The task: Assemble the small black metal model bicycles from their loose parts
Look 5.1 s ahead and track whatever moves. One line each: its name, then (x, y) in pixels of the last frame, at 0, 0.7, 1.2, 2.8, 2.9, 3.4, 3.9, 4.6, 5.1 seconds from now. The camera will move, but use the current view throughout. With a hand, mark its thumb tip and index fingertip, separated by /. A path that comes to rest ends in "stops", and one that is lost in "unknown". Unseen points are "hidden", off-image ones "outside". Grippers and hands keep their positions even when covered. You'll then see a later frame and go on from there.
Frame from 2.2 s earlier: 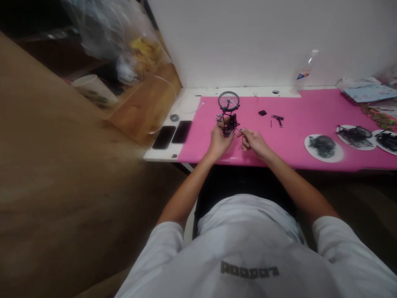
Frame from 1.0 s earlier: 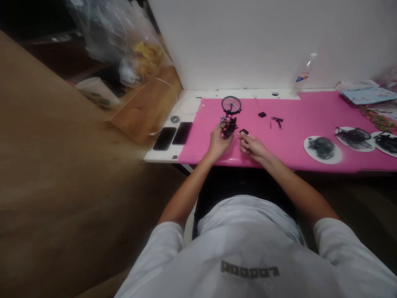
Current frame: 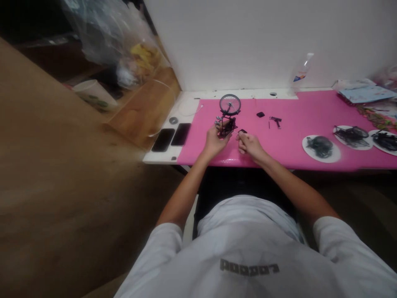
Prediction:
black model bicycle: (228, 118) (226, 117) (226, 116) (219, 117) (219, 118) (222, 122) (235, 133) stops
small thin screwdriver: (241, 137) (241, 134) (240, 132) (243, 134) (246, 132) (257, 125) hidden hidden hidden
left hand: (233, 134)/(229, 121) (232, 132)/(228, 119) (234, 132)/(229, 119) (229, 132)/(224, 120) (228, 134)/(220, 121) (229, 134)/(225, 124) (233, 141)/(235, 132) (228, 141)/(231, 133) (227, 140)/(230, 132)
right hand: (238, 129)/(238, 140) (237, 131)/(236, 136) (239, 131)/(237, 140) (237, 131)/(235, 137) (241, 129)/(237, 131) (253, 123)/(250, 123) (250, 123)/(251, 133) (254, 122)/(252, 126) (254, 127)/(251, 134)

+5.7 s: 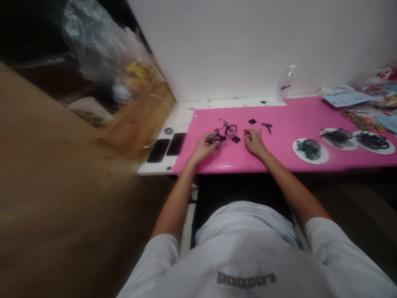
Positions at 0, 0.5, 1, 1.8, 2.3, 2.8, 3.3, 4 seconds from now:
black model bicycle: (221, 134) (213, 132) stops
small black square part: (236, 140) (236, 140) (242, 135) (241, 137) (238, 142) (234, 148) (231, 146) (231, 146)
left hand: (219, 142)/(217, 134) (213, 139)/(210, 133) (214, 141)/(210, 136) (206, 136)/(197, 129) (235, 150)/(234, 140) (236, 153)/(234, 144) (235, 151)/(233, 141) (236, 149)/(233, 142)
right hand: (245, 135)/(242, 132) (237, 147)/(232, 144) (242, 140)/(238, 134) (240, 137)/(238, 138) (242, 141)/(236, 141) (238, 146)/(233, 145) (241, 141)/(236, 141) (249, 126)/(251, 117)

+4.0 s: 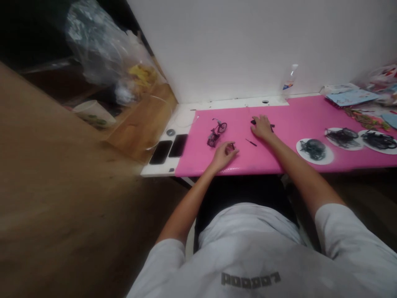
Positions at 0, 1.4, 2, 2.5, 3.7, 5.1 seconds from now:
small black square part: (253, 122) (235, 143) (235, 144) (236, 145) (235, 144) (237, 142)
right hand: (251, 126)/(253, 117) (235, 148)/(232, 138) (233, 149)/(231, 143) (233, 148)/(230, 146) (233, 149)/(230, 146) (237, 143)/(236, 143)

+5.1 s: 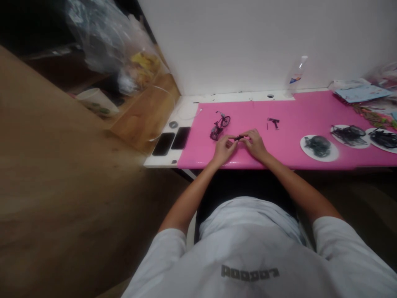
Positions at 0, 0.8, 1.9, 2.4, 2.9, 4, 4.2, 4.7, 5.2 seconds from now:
right hand: (241, 138)/(239, 138) (242, 138)/(242, 141) (238, 142)/(238, 140) stops

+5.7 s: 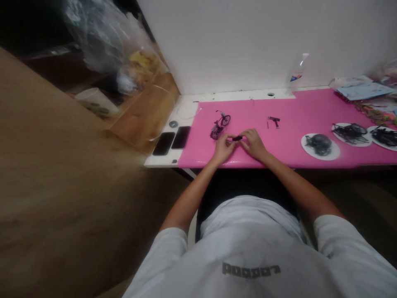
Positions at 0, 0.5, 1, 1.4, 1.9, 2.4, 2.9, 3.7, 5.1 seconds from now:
black model bicycle: (220, 126) (220, 126) (220, 126) (220, 126) (220, 126) (220, 126) (220, 125) (221, 125) (237, 131)
left hand: (238, 142)/(236, 138) (238, 142)/(236, 138) (235, 141)/(235, 137) (238, 140)/(237, 138) (238, 139)/(235, 139) (238, 138)/(236, 139) (219, 133)/(211, 128) (221, 133)/(220, 134) (235, 143)/(235, 136)

